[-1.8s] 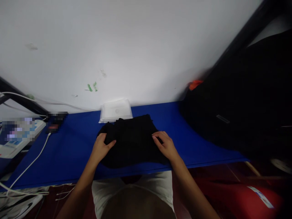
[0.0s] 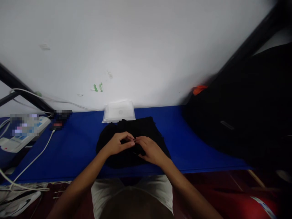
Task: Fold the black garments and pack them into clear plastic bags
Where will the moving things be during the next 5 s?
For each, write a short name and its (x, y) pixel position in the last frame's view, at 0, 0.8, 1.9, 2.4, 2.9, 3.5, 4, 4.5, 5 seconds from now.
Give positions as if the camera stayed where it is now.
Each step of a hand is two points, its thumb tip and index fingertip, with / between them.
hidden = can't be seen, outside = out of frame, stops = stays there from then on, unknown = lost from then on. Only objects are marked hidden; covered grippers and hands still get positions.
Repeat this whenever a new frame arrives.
black garment: (136, 148) (139, 149) (133, 141) (134, 139) (134, 138) (136, 139) (134, 137) (136, 136) (137, 135)
clear plastic bag with logo: (119, 111) (120, 111) (129, 123) (129, 123) (127, 121) (126, 124) (126, 123) (133, 126) (136, 130)
left hand: (134, 142)/(134, 139) (116, 118)/(117, 120) (125, 141)/(133, 134) (121, 140)/(132, 132) (119, 141)/(131, 126) (123, 144)/(137, 132) (122, 143)/(132, 129) (127, 147)/(141, 130) (134, 149)/(144, 138)
right hand: (138, 152)/(131, 143) (140, 156)/(133, 143) (140, 155)/(131, 142) (144, 149)/(132, 138) (141, 150)/(131, 141) (143, 146)/(130, 134) (145, 145)/(134, 130) (136, 140)/(130, 134) unknown

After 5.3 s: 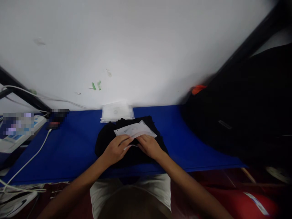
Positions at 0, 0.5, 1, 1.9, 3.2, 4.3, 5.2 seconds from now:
clear plastic bag with logo: (135, 131) (133, 131) (134, 130) (131, 129) (149, 110) (151, 109) (152, 109)
left hand: (129, 146)/(134, 139) (129, 146)/(133, 143) (124, 143)/(128, 143) (115, 134)/(119, 135) (118, 171)/(122, 149) (110, 156)/(115, 153) (105, 145)/(108, 143)
right hand: (138, 142)/(133, 138) (136, 143)/(132, 140) (129, 145)/(126, 142) (146, 128)/(142, 127) (153, 114)/(147, 109) (148, 120)/(142, 113) (156, 145)/(153, 143)

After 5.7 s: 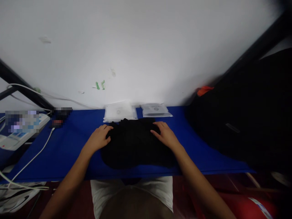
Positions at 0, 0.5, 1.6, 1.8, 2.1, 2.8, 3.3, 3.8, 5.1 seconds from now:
black garment: (135, 137) (136, 133) (134, 136) (136, 138) (133, 138) (135, 138) (136, 138) (137, 138) (144, 142)
left hand: (109, 135)/(114, 128) (120, 126)/(121, 123) (121, 139)/(125, 139) (121, 147)/(126, 145) (109, 133)/(109, 126) (106, 145)/(106, 146) (108, 144)/(104, 143) (113, 132)/(109, 126) (130, 142)/(134, 138)
right hand: (152, 129)/(152, 124) (151, 122)/(148, 118) (147, 127)/(143, 126) (155, 136)/(150, 135) (152, 145)/(151, 144) (161, 137)/(160, 138) (162, 136)/(161, 138) (163, 136)/(162, 138) (154, 142)/(153, 133)

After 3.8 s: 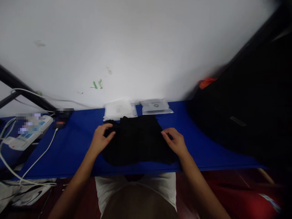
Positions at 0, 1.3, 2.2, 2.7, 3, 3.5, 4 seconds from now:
black garment: (134, 135) (141, 139) (143, 147) stops
left hand: (112, 131)/(109, 125) (130, 139)/(133, 135) (113, 117)/(115, 118) (113, 117)/(113, 117) (114, 118)/(113, 119) (112, 118)/(111, 119) (109, 115)/(114, 112)
right hand: (163, 133)/(162, 135) (154, 139)/(152, 129) (145, 152)/(137, 140) (145, 152)/(138, 139) (146, 151)/(138, 139) (146, 151)/(139, 139) (144, 151)/(138, 138)

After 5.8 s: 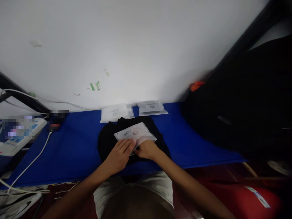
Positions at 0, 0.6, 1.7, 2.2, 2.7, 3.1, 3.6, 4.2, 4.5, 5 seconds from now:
black garment: hidden (143, 134) (129, 142) hidden hidden hidden hidden hidden hidden hidden
clear plastic bag with logo: (135, 134) (137, 133) (126, 138) (150, 106) stops
black garment: hidden hidden (133, 142) (133, 142) (133, 142) (132, 142) (132, 142) (133, 132) stops
left hand: (127, 154)/(138, 142) (129, 149)/(133, 149) (118, 147)/(120, 145) (120, 169)/(121, 145) (113, 160)/(119, 149) (114, 157)/(118, 155) (110, 143)/(109, 147) (124, 128)/(120, 119) (121, 124)/(120, 120) (119, 135)/(118, 136)
right hand: (132, 146)/(130, 140) (131, 152)/(126, 149) (138, 142)/(127, 136) (152, 112)/(148, 103) (149, 115)/(148, 105) (131, 161)/(126, 150) (156, 143)/(152, 141) (144, 125)/(142, 120) (147, 123)/(143, 119) (150, 125)/(147, 124)

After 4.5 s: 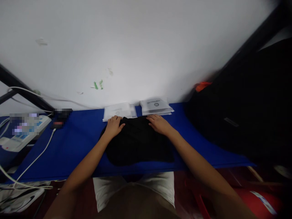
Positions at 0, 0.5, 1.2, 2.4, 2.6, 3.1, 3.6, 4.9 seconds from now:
black garment: (136, 131) (137, 132) (132, 136) (132, 137) (132, 137) (129, 137) (136, 139) (141, 141)
left hand: (124, 123)/(123, 119) (122, 135)/(121, 135) (110, 129)/(110, 127) (111, 142)/(108, 135) (110, 145)/(108, 138) (102, 133)/(97, 130) (124, 139)/(124, 134) (133, 149)/(132, 136)
right hand: (150, 123)/(146, 119) (153, 125)/(151, 124) (152, 143)/(150, 139) (154, 143)/(153, 141) (157, 143)/(154, 141) (156, 143)/(154, 139) (154, 144)/(153, 142) (155, 142)/(154, 142)

